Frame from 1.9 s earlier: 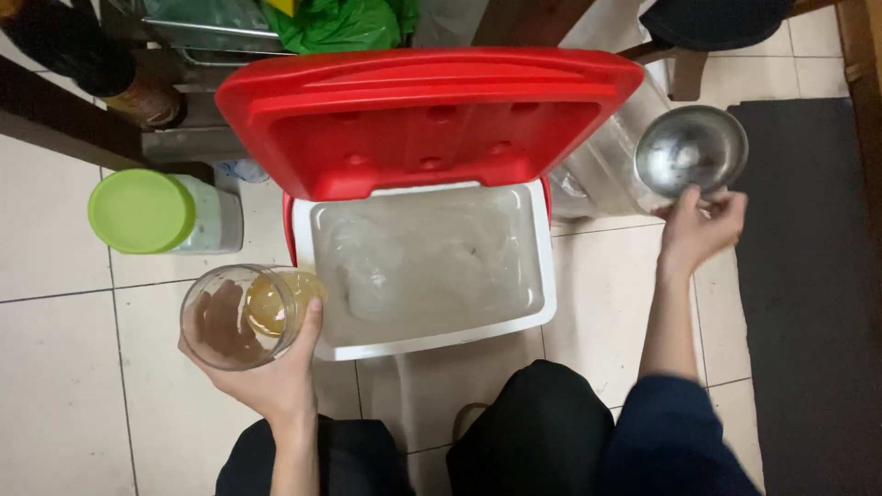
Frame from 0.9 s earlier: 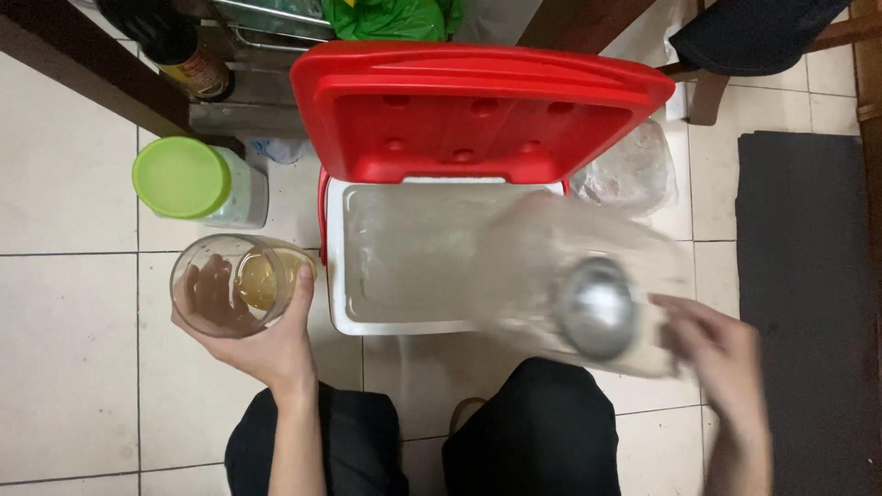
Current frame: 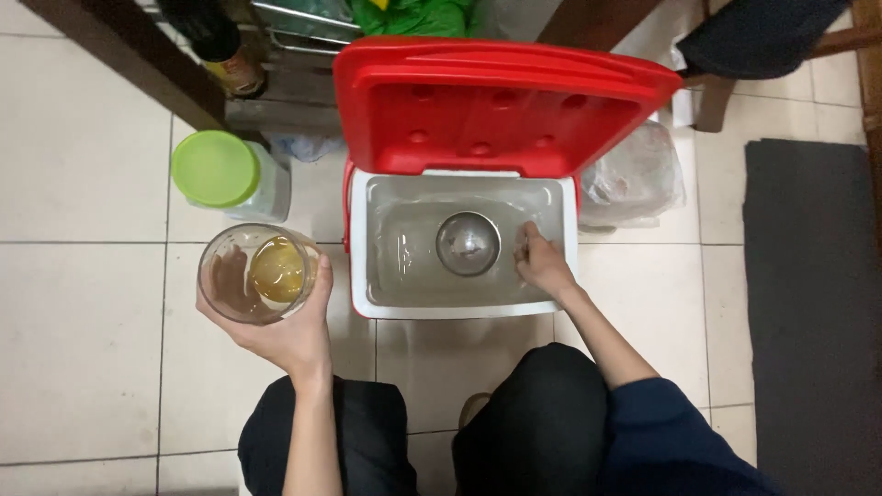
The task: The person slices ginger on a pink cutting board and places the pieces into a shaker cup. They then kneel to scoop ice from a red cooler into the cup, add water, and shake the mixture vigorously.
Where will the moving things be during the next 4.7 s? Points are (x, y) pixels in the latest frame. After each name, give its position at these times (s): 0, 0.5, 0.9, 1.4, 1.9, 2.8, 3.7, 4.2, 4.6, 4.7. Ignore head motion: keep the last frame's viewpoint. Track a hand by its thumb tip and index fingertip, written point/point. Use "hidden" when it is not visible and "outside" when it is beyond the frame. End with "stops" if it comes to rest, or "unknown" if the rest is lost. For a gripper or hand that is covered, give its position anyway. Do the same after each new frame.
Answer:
clear shaker cup: (263, 273) (274, 263) (271, 263) (274, 269) (277, 258) (289, 254) (264, 257) outside hidden hidden
small metal bowl: (469, 244) (555, 249) (644, 274) (470, 255) (460, 249) (460, 249) hidden hidden hidden hidden
clear plastic tub: (458, 248) (538, 245) (625, 251) (458, 252) (462, 247) (462, 247) hidden hidden hidden hidden
red cooler lid: (499, 106) (499, 106) (499, 106) (499, 106) (499, 106) (499, 106) (469, 236) (470, 228) stops
left hand: (324, 255)/(208, 259) (336, 250)/(219, 251) (329, 250)/(222, 251) (331, 254)/(225, 256) (333, 246)/(231, 246) (345, 242)/(235, 242) (316, 237)/(207, 255) outside/(490, 398) unknown
right hand: (518, 265)/(516, 243) (615, 269)/(611, 259) (702, 293)/(703, 290) (524, 254)/(523, 240) (512, 316)/(514, 325) (588, 241)/(543, 163) (508, 317)/(518, 312) (575, 450)/(564, 435) unknown

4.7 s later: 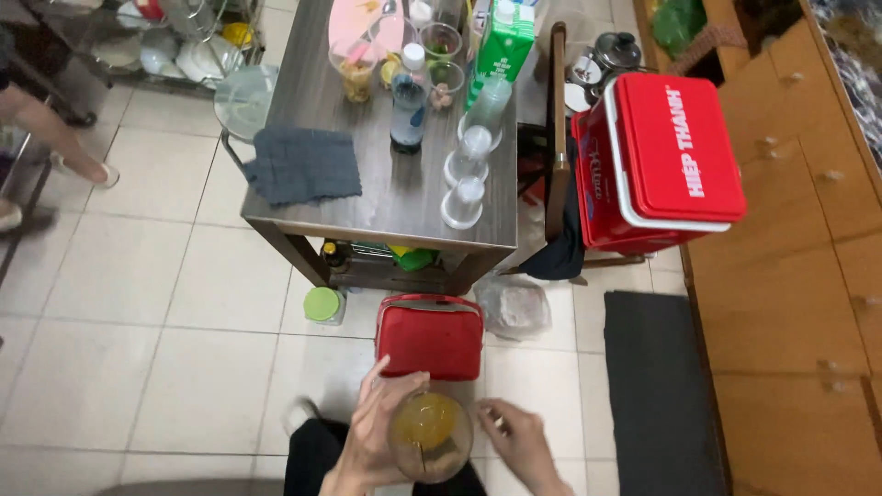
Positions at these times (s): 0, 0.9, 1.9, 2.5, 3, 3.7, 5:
clear shaker cup: (430, 431) (63, 173) outside outside outside outside (298, 13)
left hand: (456, 447)/(421, 384) (73, 209)/(87, 137) outside outside outside outside (271, 27)/(328, 12)
right hand: (479, 419)/(475, 407) (240, 169)/(250, 177) (270, 14)/(273, 28) (349, 39)/(357, 36) outside outside outside

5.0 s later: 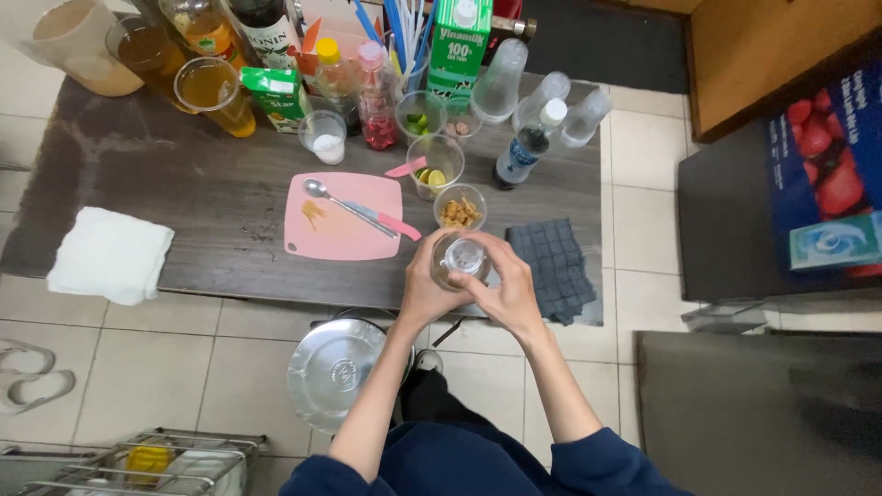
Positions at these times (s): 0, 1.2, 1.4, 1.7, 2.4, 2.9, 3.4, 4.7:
clear shaker cup: (456, 265) (464, 270) (460, 268) (459, 271) (465, 271) (506, 272) (468, 282) (471, 274)
clear domed shaker lid: (463, 258) (472, 263) (469, 263) (472, 264) (470, 265) (503, 272) (470, 281) (474, 278)
stack of clear plastic cups: (540, 102) (540, 102) (540, 102) (540, 102) (540, 102) (540, 102) (540, 102) (529, 129)
left hand: (484, 292)/(455, 229) (485, 294)/(452, 239) (489, 295)/(458, 237) (490, 300)/(462, 238) (497, 294)/(448, 243) (428, 300)/(421, 282) (446, 266)/(471, 271) (445, 255)/(476, 264)
right hand: (447, 276)/(460, 237) (457, 279)/(469, 243) (482, 256)/(475, 231) (477, 260)/(488, 228) (468, 267)/(470, 247) (501, 276)/(495, 258) (538, 161)/(580, 113) (552, 132)/(538, 102)

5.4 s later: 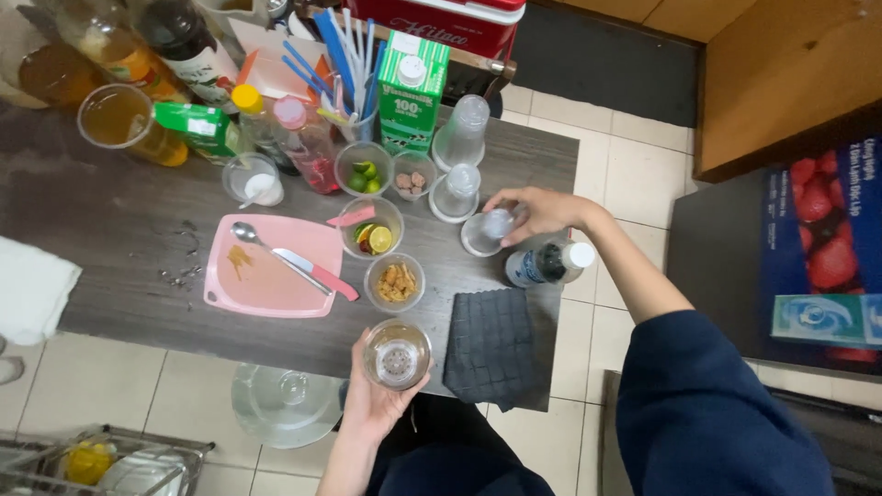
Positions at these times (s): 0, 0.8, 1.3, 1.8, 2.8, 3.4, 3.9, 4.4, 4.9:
clear shaker cup: (398, 353) (397, 353) (396, 351) (397, 351) (426, 423) (600, 379) (593, 361) (631, 369) (581, 435)
clear domed shaker lid: (397, 360) (398, 360) (398, 356) (397, 356) (446, 469) outside outside outside outside
water bottle with white cap: (546, 263) (535, 254) (515, 132) (539, 149) stops
short stack of clear plastic cups: (488, 230) (450, 238) (450, 238) (441, 234) (440, 267) stops
left hand: (367, 334)/(409, 336) (366, 333)/(409, 336) (362, 333)/(405, 334) (365, 333)/(404, 333) (404, 386)/(433, 387) (516, 327)/(596, 337) (525, 310)/(548, 280) (575, 358)/(668, 392) (542, 283)/(605, 273)
right hand: (505, 246)/(484, 214) (518, 285)/(512, 245) (490, 173)/(536, 135) (433, 255)/(463, 232) outside/(438, 423) outside/(644, 451) (446, 375)/(517, 307) (607, 309)/(658, 347) outside

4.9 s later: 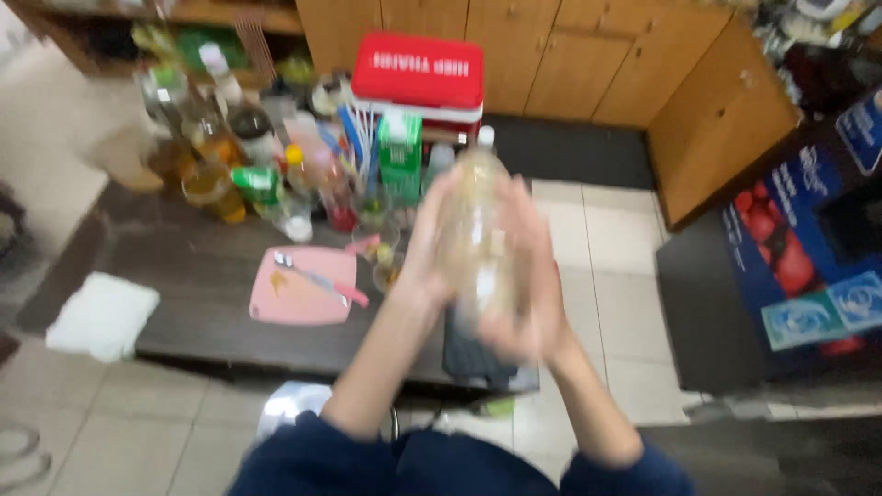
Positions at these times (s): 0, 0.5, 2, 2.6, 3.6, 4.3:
clear shaker cup: (480, 220) (509, 190) (503, 234) (496, 254) (522, 261) (532, 233)
clear domed shaker lid: (485, 296) (515, 277) (498, 356) (490, 378) (501, 385) (522, 349)
left hand: (455, 164)/(498, 171) (491, 146)/(523, 157) (470, 194)/(518, 197) (468, 214)/(504, 195) (486, 212)/(533, 207) (522, 176)/(553, 189)
right hand: (478, 334)/(492, 225) (504, 346)/(549, 170) (516, 279)/(537, 208) (511, 312)/(525, 241) (511, 326)/(527, 279) (518, 308)/(532, 280)

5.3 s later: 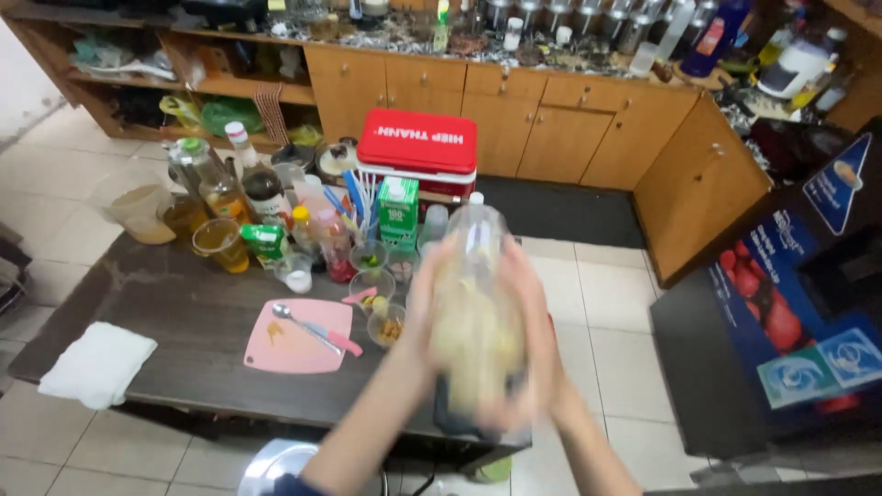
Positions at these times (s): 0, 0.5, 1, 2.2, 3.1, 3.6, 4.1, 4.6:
clear shaker cup: (475, 282) (488, 306) (473, 277) (488, 307) (552, 276) (555, 279) (497, 265) (535, 266)
clear domed shaker lid: (477, 375) (481, 425) (482, 325) (511, 371) (649, 277) (620, 271) (592, 264) (594, 290)
left hand: (449, 254)/(491, 256) (466, 257)/(508, 267) (452, 238)/(480, 239) (456, 275)/(503, 289) (331, 320)/(326, 301) (367, 315)/(351, 297) (355, 310)/(341, 294) (357, 312)/(343, 295)
right hand: (486, 419)/(506, 278) (480, 449)/(519, 310) (487, 370)/(503, 268) (545, 371)/(545, 298) (594, 277)/(663, 277) (588, 280)/(552, 249) (538, 272)/(590, 252) (569, 269)/(508, 245)

